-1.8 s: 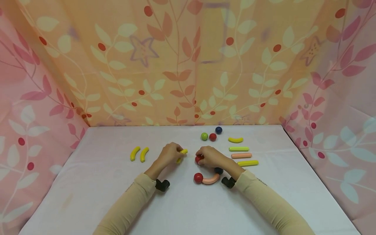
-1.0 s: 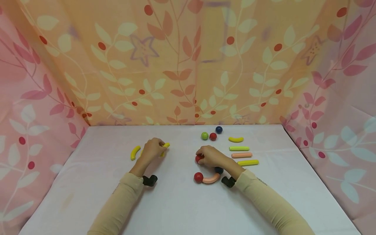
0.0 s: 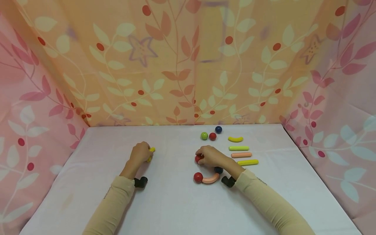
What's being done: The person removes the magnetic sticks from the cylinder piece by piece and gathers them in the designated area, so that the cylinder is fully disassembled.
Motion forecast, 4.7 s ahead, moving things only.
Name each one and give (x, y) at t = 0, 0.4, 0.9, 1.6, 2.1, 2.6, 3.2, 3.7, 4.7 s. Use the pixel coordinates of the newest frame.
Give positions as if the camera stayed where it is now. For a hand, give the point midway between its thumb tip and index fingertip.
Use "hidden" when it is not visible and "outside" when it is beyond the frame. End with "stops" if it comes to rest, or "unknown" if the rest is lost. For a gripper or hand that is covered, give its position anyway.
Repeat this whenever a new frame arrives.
red ball: (199, 159) (199, 159) (199, 159) (199, 159) (199, 159) (199, 158) (195, 156) (193, 152) (183, 137)
left hand: (149, 153) (149, 149) (180, 154) (200, 160) (200, 161) (200, 160) (196, 158) (195, 153) (184, 137)
right hand: (196, 160) (199, 159) (203, 158) (205, 161) stops

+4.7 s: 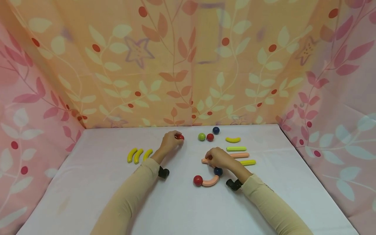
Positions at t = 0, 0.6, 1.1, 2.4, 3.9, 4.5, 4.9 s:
pink curved stick: (209, 162) (209, 162) (209, 162) (210, 163) (192, 163) stops
dark blue ball: (218, 172) (218, 172) (218, 172) (219, 172) (205, 163) stops
red ball: (198, 180) (198, 180) (198, 180) (198, 180) (206, 187) stops
left hand: (181, 138) (175, 136) (174, 135) (198, 167) (209, 191) (196, 163) (194, 165)
right hand: (205, 162) (205, 162) (206, 162) (214, 169) (200, 166) stops

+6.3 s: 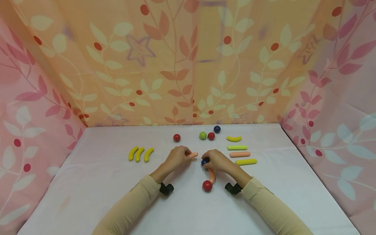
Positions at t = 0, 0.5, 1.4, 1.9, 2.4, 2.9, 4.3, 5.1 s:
pink curved stick: (191, 156) (188, 155) (159, 152) (159, 152) stops
dark blue ball: (205, 163) (205, 163) (205, 162) (205, 162) (205, 162) (207, 161) (210, 158) (212, 153)
red ball: (207, 185) (207, 186) (207, 186) (207, 186) (205, 185) (198, 182) hidden hidden
left hand: (193, 158) (190, 157) (160, 153) (159, 153) (172, 150) (199, 170) (202, 181) (202, 182)
right hand: (202, 165) (201, 165) (202, 165) (201, 165) (202, 165) (204, 164) (208, 161) (210, 154)

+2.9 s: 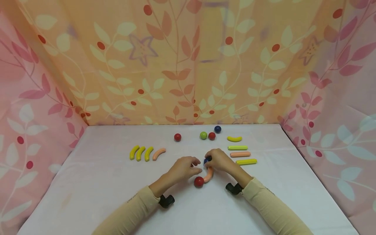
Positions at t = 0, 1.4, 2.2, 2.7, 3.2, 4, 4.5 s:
dark blue ball: (207, 161) (211, 157) (213, 153) (208, 141) (199, 136) (190, 132) (189, 135)
left hand: (200, 169) (203, 181) stops
right hand: (204, 163) (208, 160) (210, 154) (205, 143) (196, 137) (187, 134) (186, 136)

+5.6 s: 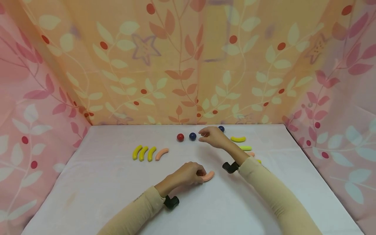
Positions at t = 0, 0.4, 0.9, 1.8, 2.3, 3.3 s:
pink curved stick: (209, 177) (208, 177) (205, 179) (204, 179) (205, 179) (203, 168)
red ball: hidden (195, 172) (194, 175) (192, 171) (176, 143) (171, 138)
left hand: (204, 180) (201, 177) (196, 177) (193, 173) (178, 144) (171, 137)
right hand: (198, 137) (204, 153) (200, 179) (200, 182) (201, 182) (200, 169)

